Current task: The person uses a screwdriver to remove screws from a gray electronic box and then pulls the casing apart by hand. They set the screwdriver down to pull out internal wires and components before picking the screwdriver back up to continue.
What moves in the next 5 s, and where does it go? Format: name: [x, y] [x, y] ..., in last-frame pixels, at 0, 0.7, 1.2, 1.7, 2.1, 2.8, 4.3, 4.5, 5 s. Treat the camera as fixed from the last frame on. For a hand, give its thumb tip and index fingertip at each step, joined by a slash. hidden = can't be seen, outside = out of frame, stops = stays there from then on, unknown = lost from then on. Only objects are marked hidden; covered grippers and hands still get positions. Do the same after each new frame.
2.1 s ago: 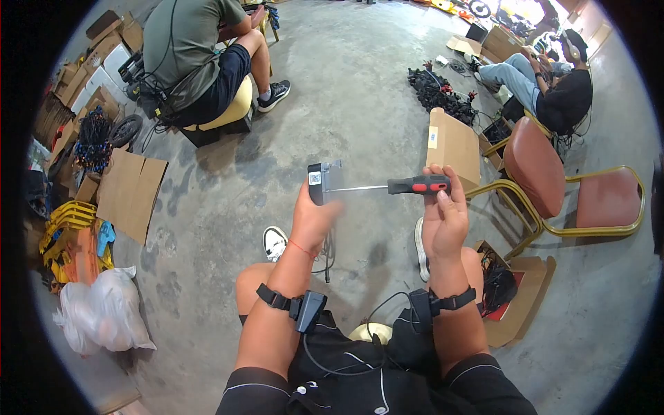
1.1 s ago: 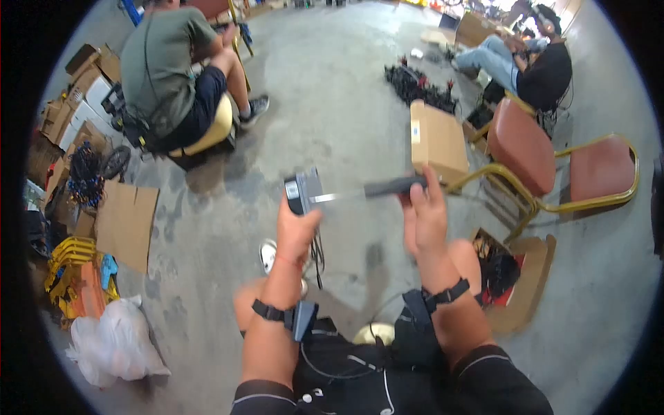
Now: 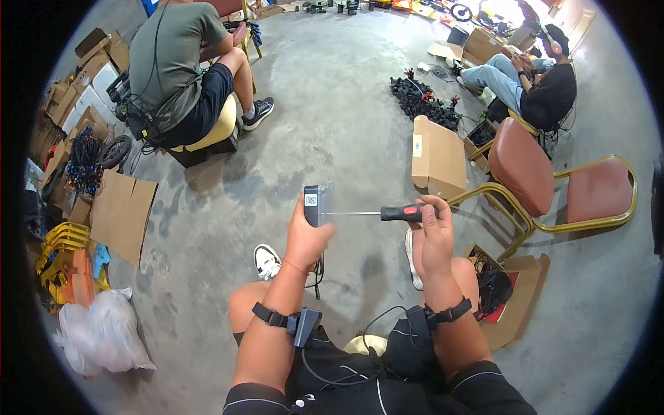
gray electronic box with wires: [317, 204] [323, 205] [339, 212] [335, 229] [354, 264] [365, 269] [354, 273] [353, 273] [351, 265]
black and red screwdriver: [391, 214] [396, 209] [410, 230] [420, 219] [421, 216] [425, 215] [361, 243] [358, 244] [368, 236]
left hand: [331, 223]/[316, 195] [335, 225]/[325, 199] [349, 233]/[334, 200] [328, 236]/[337, 220] [339, 283]/[354, 248] [351, 292]/[368, 259] [331, 276]/[350, 262] [330, 276]/[348, 262] [327, 277]/[352, 246]
right hand: [430, 208]/[428, 196] [433, 209]/[433, 192] [440, 202]/[435, 194] [449, 197]/[447, 190] [452, 196]/[450, 188] [458, 191]/[454, 184] [353, 254]/[356, 251] [355, 254]/[355, 251] [354, 241]/[358, 241]

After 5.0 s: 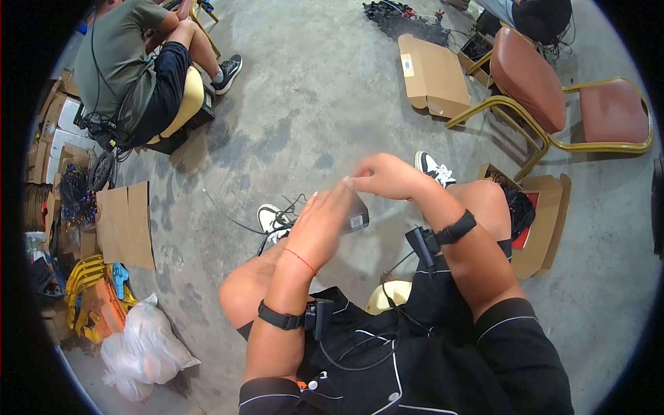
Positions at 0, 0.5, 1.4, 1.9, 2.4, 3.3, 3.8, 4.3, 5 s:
gray electronic box with wires: [354, 213] [359, 211] [315, 195] [311, 192] [287, 187] [298, 163] [290, 163] [282, 169] [280, 167]
black and red screwdriver: [367, 174] [400, 199] [395, 231] [398, 225] [405, 208] [387, 149] [385, 159] [373, 166] [367, 160]
left hand: [330, 232]/[350, 189] [333, 230]/[356, 183] [304, 218]/[306, 173] [307, 216]/[301, 172] [284, 199]/[277, 170] [317, 179]/[291, 148] [307, 180]/[273, 146] [299, 186]/[268, 149] [294, 184]/[264, 153]
right hand: [351, 184]/[357, 182] [354, 179]/[357, 185] [365, 216]/[370, 217] [382, 197]/[386, 201] [435, 175]/[432, 155] [431, 146]/[445, 134] [425, 146]/[430, 149] [404, 181]/[415, 156] [417, 158]/[405, 145]

